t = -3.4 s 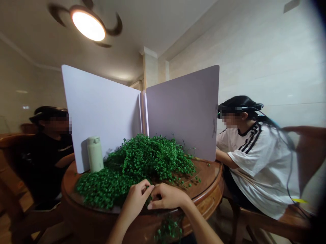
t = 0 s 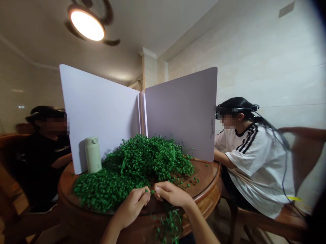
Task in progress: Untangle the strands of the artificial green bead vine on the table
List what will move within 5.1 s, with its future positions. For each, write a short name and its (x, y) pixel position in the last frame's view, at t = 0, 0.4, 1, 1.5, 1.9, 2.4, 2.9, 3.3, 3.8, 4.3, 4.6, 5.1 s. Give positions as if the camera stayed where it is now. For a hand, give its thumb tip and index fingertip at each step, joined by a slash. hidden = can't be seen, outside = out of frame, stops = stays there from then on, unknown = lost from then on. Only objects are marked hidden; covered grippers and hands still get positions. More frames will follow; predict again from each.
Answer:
green bead vine strand: (170, 220) (169, 220) (165, 219) (162, 217) (161, 212) (158, 212) (157, 213) (156, 213) (158, 218) (159, 218) stops
left hand: (150, 190)/(146, 204) (151, 191)/(147, 204) (147, 185)/(144, 198) (145, 189)/(141, 203) (139, 181)/(139, 191) (141, 184)/(145, 175) (148, 188)/(150, 179) (148, 188)/(148, 187) (146, 188)/(147, 185) (146, 188)/(149, 187) (145, 189)/(147, 190) (142, 189)/(144, 192)
right hand: (155, 189)/(159, 199) (155, 193)/(163, 199) (151, 199)/(156, 206) (154, 193)/(158, 201) (158, 179)/(161, 191) (156, 180)/(158, 191) (152, 189)/(160, 196) (152, 190)/(160, 197) (152, 196)/(159, 200) (153, 191)/(160, 198) (153, 192)/(161, 200) (155, 197)/(163, 204)

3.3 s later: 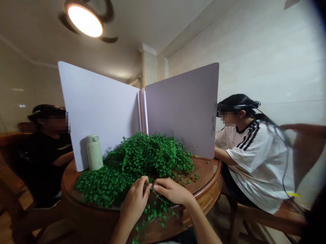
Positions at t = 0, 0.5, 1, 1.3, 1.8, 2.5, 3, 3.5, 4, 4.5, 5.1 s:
green bead vine strand: (157, 209) (159, 214) (160, 214) (161, 214) (162, 214) (157, 209) stops
left hand: (149, 184)/(149, 184) (147, 184)/(148, 181) (147, 184)/(149, 183) (146, 185)/(148, 187) (143, 185)/(145, 188) (142, 186)/(144, 188) (145, 189)/(150, 188) (146, 190)/(150, 177) (148, 186)/(152, 184) (148, 188)/(155, 182) (147, 185)/(151, 190)
right hand: (153, 187)/(161, 193) (153, 192)/(160, 196) (154, 187)/(161, 194) (154, 189)/(162, 196) (156, 193)/(164, 199) (155, 190)/(162, 197) (154, 187)/(159, 194) (154, 183)/(164, 193) (155, 181)/(162, 191) stops

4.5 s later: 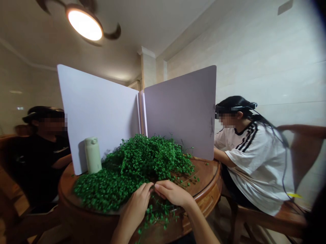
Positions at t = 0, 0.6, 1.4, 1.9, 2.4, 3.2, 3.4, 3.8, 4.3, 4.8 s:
green bead vine strand: (158, 211) (159, 212) (153, 208) (155, 207) (157, 208) (158, 186) (159, 183) (157, 179) (159, 181) (164, 171)
left hand: (147, 191)/(154, 185) (146, 188)/(151, 193) (131, 182)/(136, 180) (134, 183)/(140, 173) (153, 192)/(154, 187) (148, 188)/(150, 183) (148, 189)/(148, 178) (146, 187)/(148, 186) (140, 186)/(141, 195) (147, 189)/(148, 193)
right hand: (154, 185)/(161, 196) (154, 186)/(160, 196) (157, 182)/(162, 193) (157, 180)/(160, 191) (157, 186)/(157, 185) (172, 167)/(172, 167) (175, 166)/(174, 165) (174, 167)/(170, 170) (180, 166)/(177, 171) (176, 149)/(177, 157)

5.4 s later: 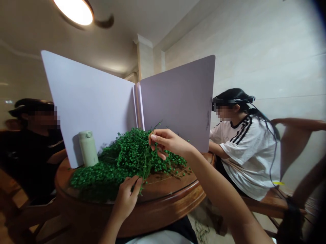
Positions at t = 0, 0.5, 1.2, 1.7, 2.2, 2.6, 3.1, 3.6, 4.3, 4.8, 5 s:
green bead vine strand: (147, 159) (132, 165) (131, 173) (126, 201) (136, 197) (137, 198) (143, 198) (140, 203) (143, 204) (139, 209) (140, 209)
left hand: (140, 179)/(141, 189) (123, 175)/(119, 164) (130, 157)/(135, 168) unknown
right hand: (150, 136)/(151, 144) (128, 134)/(132, 141) (128, 147)/(120, 144) (132, 172)/(135, 164) (145, 179)/(143, 175) (143, 176)/(142, 175) (145, 174)/(144, 171) (145, 181)/(145, 176) (156, 175)/(158, 181) (170, 160)/(168, 166) (162, 165)/(160, 168)

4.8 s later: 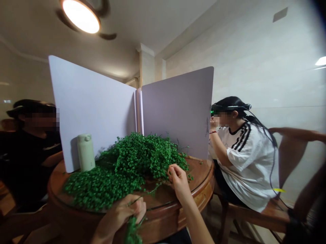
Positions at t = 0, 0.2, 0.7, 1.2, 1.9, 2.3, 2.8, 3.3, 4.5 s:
green bead vine strand: (137, 218) (138, 219) (136, 220) (141, 211) (159, 149) (154, 152) (139, 150) (129, 146) (151, 155)
left hand: (139, 202)/(135, 217) (145, 199)/(139, 215) (145, 199)/(138, 215) (143, 184)/(142, 201) (160, 141)/(155, 152) (156, 143)/(151, 152) (139, 133)/(138, 141) (126, 136)/(128, 145) (153, 146)/(146, 155)
right hand: (170, 166)/(167, 173) (161, 171)/(159, 175) (163, 152)/(159, 146) (171, 150)/(167, 147) (159, 168)/(158, 167) (162, 165)/(166, 178) (166, 171)/(166, 184) (144, 183)/(144, 183) (157, 176)/(160, 187)

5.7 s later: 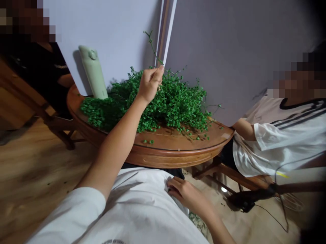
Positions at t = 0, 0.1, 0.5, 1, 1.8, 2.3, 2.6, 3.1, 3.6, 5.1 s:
green bead vine strand: (159, 85) (160, 84) (159, 86) (157, 82) (173, 91) (173, 89) (175, 89) (176, 88) (166, 86) (196, 103)
left hand: (164, 66)/(155, 83) (163, 65)/(154, 82) (164, 65)/(156, 83) (158, 61)/(156, 83) (168, 67)/(165, 90) (170, 66)/(166, 91) (171, 68)/(167, 91) (173, 68)/(169, 92) (160, 57)/(160, 82) (210, 66)/(188, 98)

